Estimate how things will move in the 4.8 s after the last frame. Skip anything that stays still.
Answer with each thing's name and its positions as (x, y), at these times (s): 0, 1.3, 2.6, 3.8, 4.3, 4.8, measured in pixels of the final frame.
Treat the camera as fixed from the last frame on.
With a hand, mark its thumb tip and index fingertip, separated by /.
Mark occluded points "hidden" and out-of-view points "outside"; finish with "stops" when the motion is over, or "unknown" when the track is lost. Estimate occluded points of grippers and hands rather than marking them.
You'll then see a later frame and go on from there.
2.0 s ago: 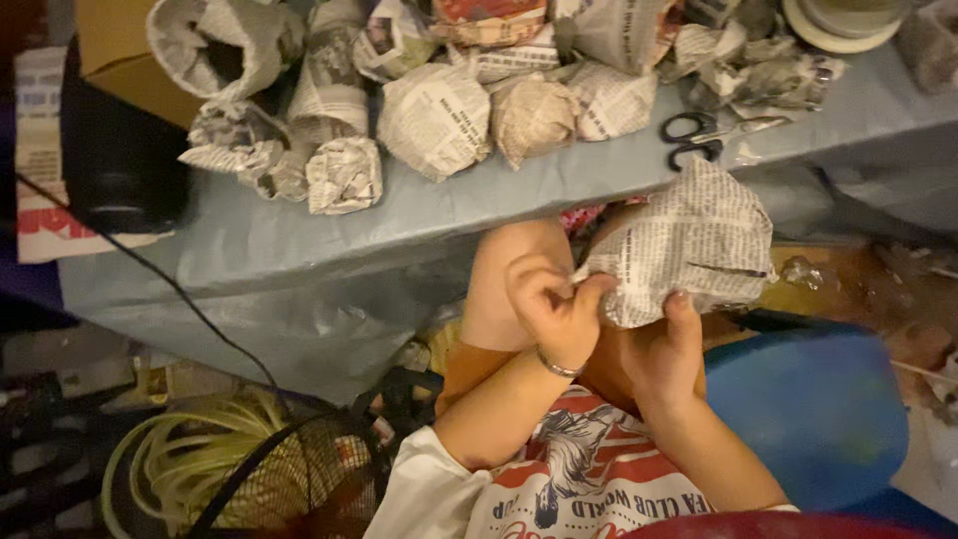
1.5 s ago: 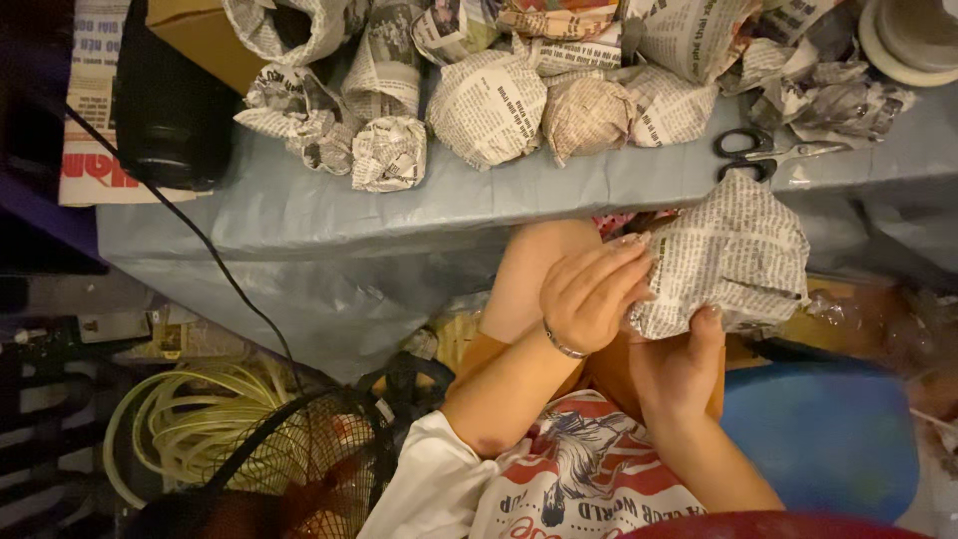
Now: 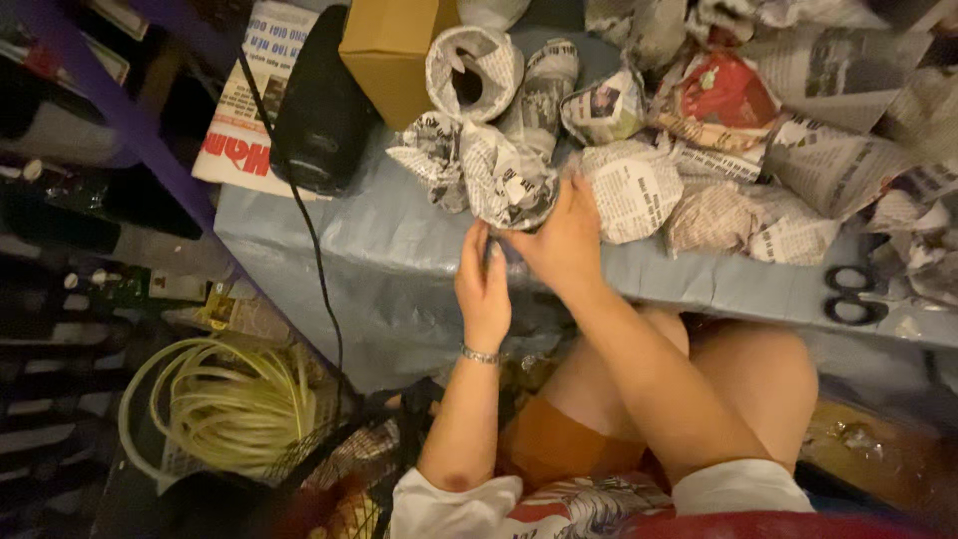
newspaper-wrapped bundle: (506, 180) (493, 199) stops
newspaper sheet with colorful photo: hidden hidden (721, 395) (711, 369) (666, 379) (716, 413)
left hand: (496, 251)/(478, 220) (756, 77)/(746, 6) (653, 380)/(659, 365) (651, 375)/(656, 340) (606, 353)/(576, 315) (639, 367)/(656, 346)
right hand: (495, 224)/(557, 167) (792, 304)/(842, 269) (745, 439)/(798, 412) (753, 415)/(796, 393) (780, 420)/(791, 417) (810, 438)/(807, 428)

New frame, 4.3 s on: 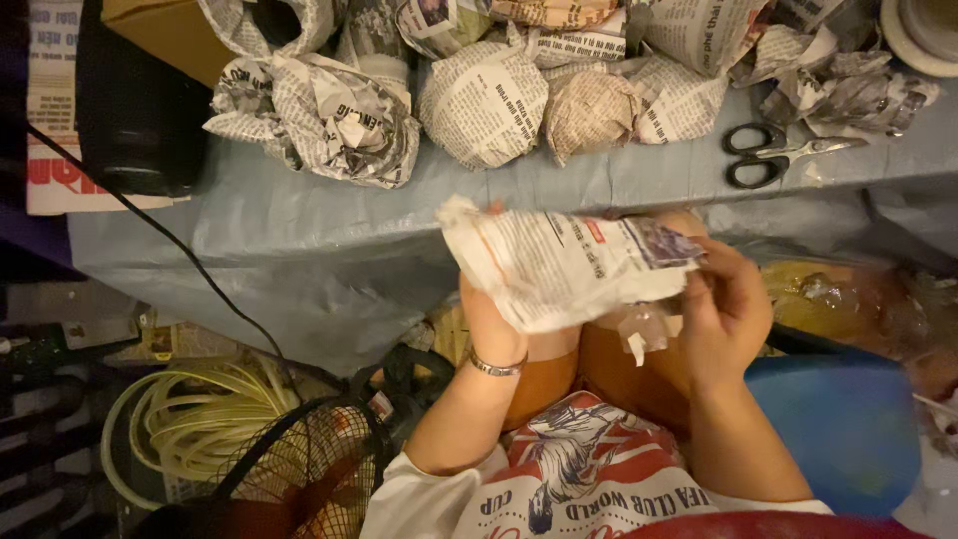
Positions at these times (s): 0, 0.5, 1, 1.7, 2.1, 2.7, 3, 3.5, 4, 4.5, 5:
newspaper sheet with colorful photo: (572, 264) (618, 281) (609, 297) (620, 311) (608, 304) (645, 272) (659, 244) (554, 274) (617, 304) (616, 253) (618, 279)
left hand: (507, 256)/(470, 225) (528, 258)/(540, 230) (468, 231)/(480, 228) (553, 410)/(549, 406) (623, 380)/(593, 310) (600, 352)/(629, 345) (581, 323)/(554, 281) (589, 329)/(576, 273) (569, 341)/(580, 320) (500, 284)/(501, 273) (485, 286)/(481, 275)
right hand: (689, 271)/(696, 263) (716, 279)/(712, 270) (784, 270)/(765, 270) (771, 230)/(744, 227) (688, 302)/(699, 248) (780, 271)/(776, 263) (805, 258)/(797, 257) (731, 314)/(731, 305) (777, 298)/(790, 287) (751, 287)/(758, 273) (771, 292)/(777, 276)

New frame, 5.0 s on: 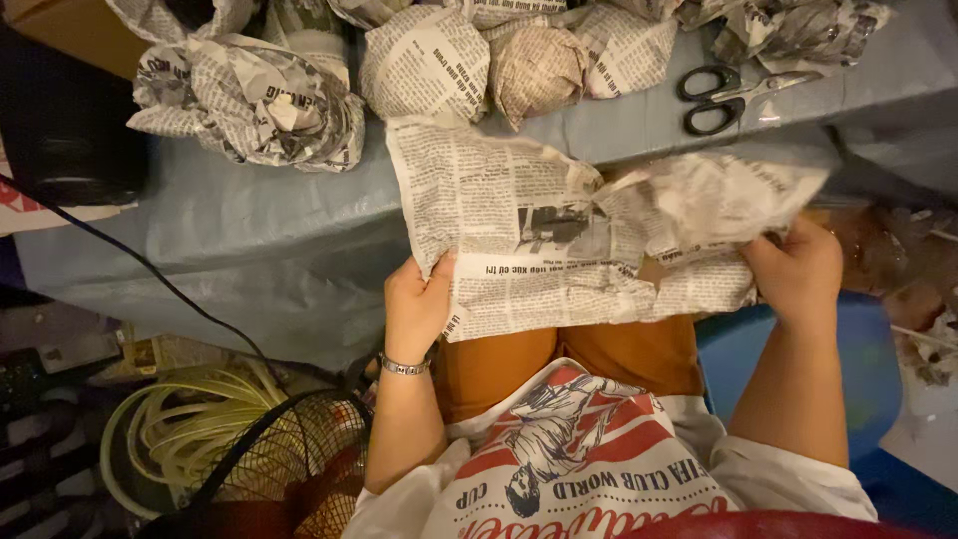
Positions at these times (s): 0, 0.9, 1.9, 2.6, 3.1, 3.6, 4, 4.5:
newspaper sheet with colorful photo: (584, 232) (597, 196) (585, 202) (593, 218) (610, 242) (666, 224) stops
small cream saucer: outside outside outside outside (698, 208) (652, 245) (649, 248) (657, 251)
left hand: (450, 253)/(446, 243) (483, 233)/(497, 227) (474, 230)/(488, 226) (481, 241)/(499, 244) (524, 258)/(537, 267) (554, 317)/(586, 304) (586, 313)/(601, 275) (608, 304)/(605, 243)
right hand: (738, 228)/(743, 212) outside outside outside (699, 248)/(688, 229) (636, 317)/(627, 280) (618, 373)/(645, 312) (685, 328)/(680, 319)

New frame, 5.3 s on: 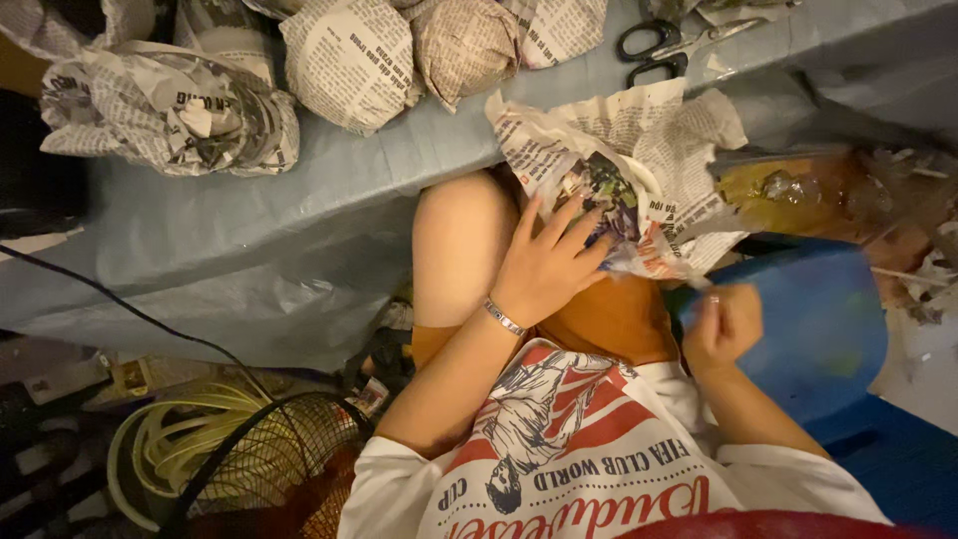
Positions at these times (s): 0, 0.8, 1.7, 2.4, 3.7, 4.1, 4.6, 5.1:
newspaper sheet with colorful photo: (621, 183) (607, 178) (602, 175) (579, 189) (567, 267) (564, 262) (570, 248) (591, 217)
left hand: (601, 268)/(603, 240) (596, 267)/(597, 247) (601, 278)/(609, 203) (583, 265)/(581, 218) (490, 222)/(515, 225) (478, 227)/(510, 214) (498, 216)/(518, 252) (547, 242)/(556, 228)
right hand: (705, 285)/(703, 294) (628, 252)/(630, 222) (685, 177)/(698, 150) (605, 272)/(587, 208) (604, 283)/(597, 229) (577, 279)/(594, 243) (635, 218)/(602, 232) (637, 200)/(623, 171)

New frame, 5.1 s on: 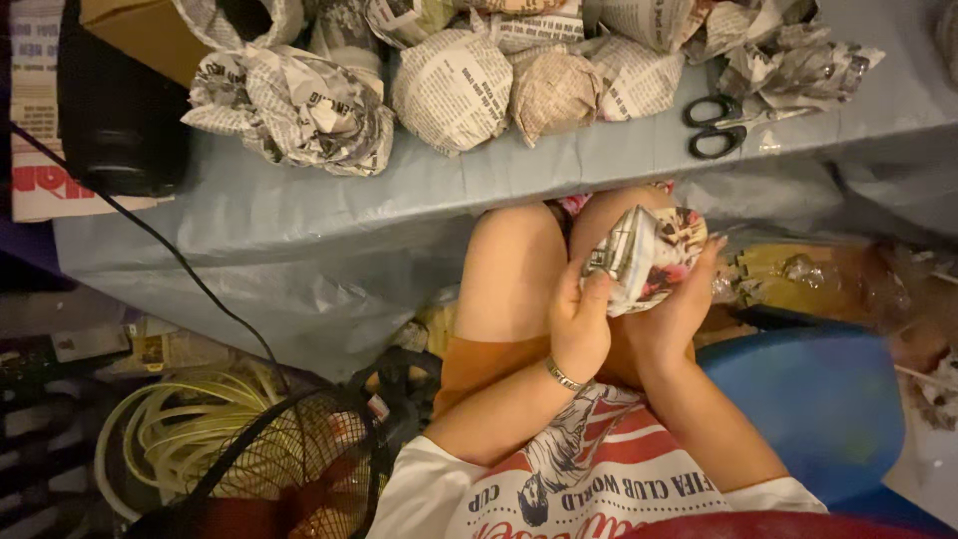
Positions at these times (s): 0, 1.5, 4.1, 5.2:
newspaper sheet with colorful photo: (647, 258) (420, 38) (396, 59) (396, 59)
left hand: (602, 274)/(609, 264) (440, 197)/(477, 188) outside (658, 209)/(683, 117)
right hand: (695, 247)/(681, 222) (420, 28)/(450, 19) unknown

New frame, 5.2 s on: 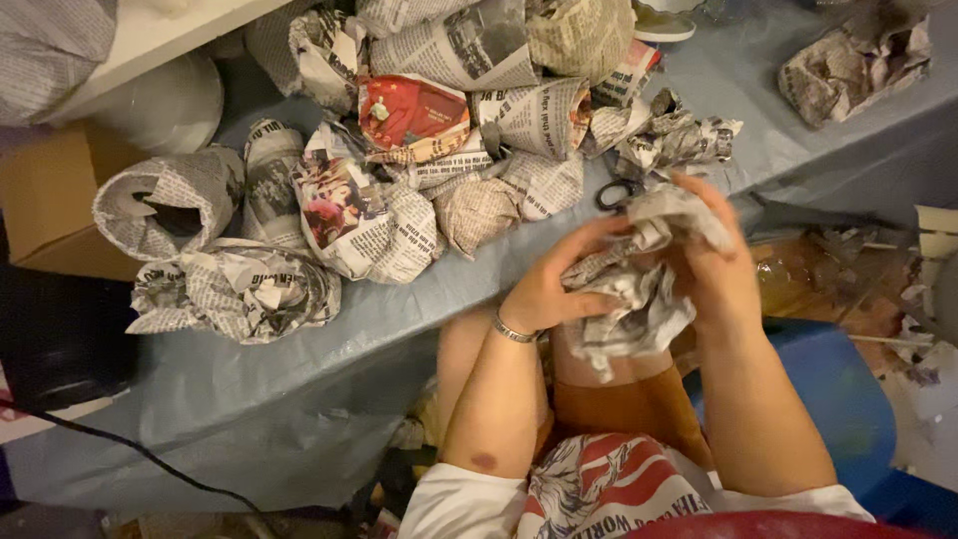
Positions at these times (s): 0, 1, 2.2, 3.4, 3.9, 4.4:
newspaper sheet with green and blue ad: (641, 277) (640, 201) (662, 216) (802, 288) (669, 341) (675, 373)
left hand: (616, 307)/(611, 222) (571, 232)/(580, 212) (640, 306)/(601, 215) (651, 328)/(597, 251) (634, 339)/(621, 310) (659, 418)/(649, 363)
right hand: (700, 231)/(684, 184) (716, 221)/(726, 182) (694, 233)/(701, 231) (933, 288)/(909, 213) (720, 402)/(727, 321) (777, 317)/(756, 307)

